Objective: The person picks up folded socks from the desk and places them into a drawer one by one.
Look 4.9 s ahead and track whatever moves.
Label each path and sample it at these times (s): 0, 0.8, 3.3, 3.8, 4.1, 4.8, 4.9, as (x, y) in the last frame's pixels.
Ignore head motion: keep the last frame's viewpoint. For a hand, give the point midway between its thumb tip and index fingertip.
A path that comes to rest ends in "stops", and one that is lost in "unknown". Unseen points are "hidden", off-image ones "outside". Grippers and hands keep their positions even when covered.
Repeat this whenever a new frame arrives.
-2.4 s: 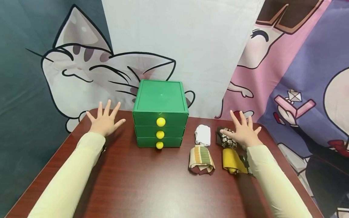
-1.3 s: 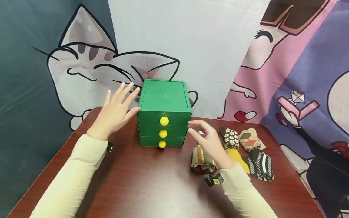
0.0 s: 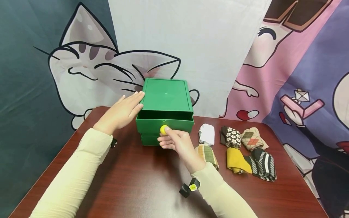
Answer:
green drawer with yellow knob: (165, 125) (165, 144) (166, 148) stops
white folded socks: (207, 134) (207, 134) hidden hidden hidden (212, 120) (212, 119)
right hand: (161, 132) (161, 158) unknown

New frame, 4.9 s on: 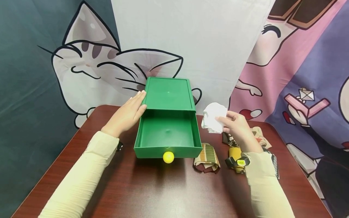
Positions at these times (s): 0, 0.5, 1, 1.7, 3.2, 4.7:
white folded socks: (214, 118) (206, 113) (177, 116) (154, 134) stops
right hand: (217, 115) (209, 110) (183, 113) (161, 129) (212, 132) (209, 154)

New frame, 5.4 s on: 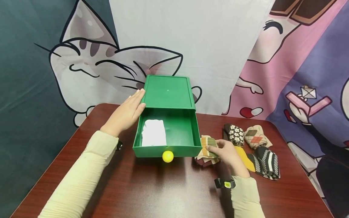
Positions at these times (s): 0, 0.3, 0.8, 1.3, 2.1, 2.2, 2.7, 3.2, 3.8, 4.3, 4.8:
green, orange and cream striped socks: (208, 151) (210, 145) (218, 136) (222, 125) (190, 119) (187, 119) (179, 126) (176, 131) (181, 132) stops
right hand: (209, 147) (212, 141) (222, 132) (228, 119) (196, 112) (192, 112) (181, 119) (179, 123) (190, 123) (195, 138) (177, 161)

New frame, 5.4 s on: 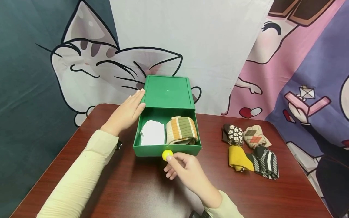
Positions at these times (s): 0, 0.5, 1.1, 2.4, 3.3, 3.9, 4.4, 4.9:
green drawer with yellow knob: (167, 146) (168, 140) (167, 123) (167, 115) stops
green drawer with yellow knob: hidden hidden (163, 131) (163, 131) (167, 128) (167, 134) (167, 143) (167, 152)
right hand: (164, 161) (165, 153) (163, 133) (166, 124) (163, 133) (164, 142) (164, 157) (166, 169)

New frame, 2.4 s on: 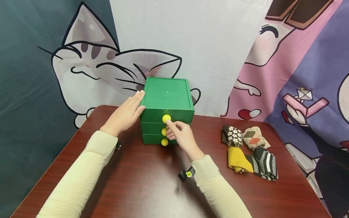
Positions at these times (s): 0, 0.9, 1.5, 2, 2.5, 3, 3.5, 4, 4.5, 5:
green drawer with yellow knob: (164, 129) (166, 129) (166, 135) (166, 144) (167, 152) stops
right hand: (165, 126) (163, 134) (164, 143) (164, 158) (165, 170) (167, 179) (180, 170) (213, 142) (234, 131) (241, 139)

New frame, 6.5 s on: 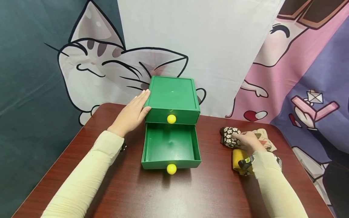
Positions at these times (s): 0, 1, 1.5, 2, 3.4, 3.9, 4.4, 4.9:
dark floral socks: (231, 137) (226, 128) (219, 126) (200, 130) (161, 146) stops
right hand: (234, 137) (231, 128) (224, 125) (206, 130) (168, 144) (167, 143) (164, 146) (173, 140)

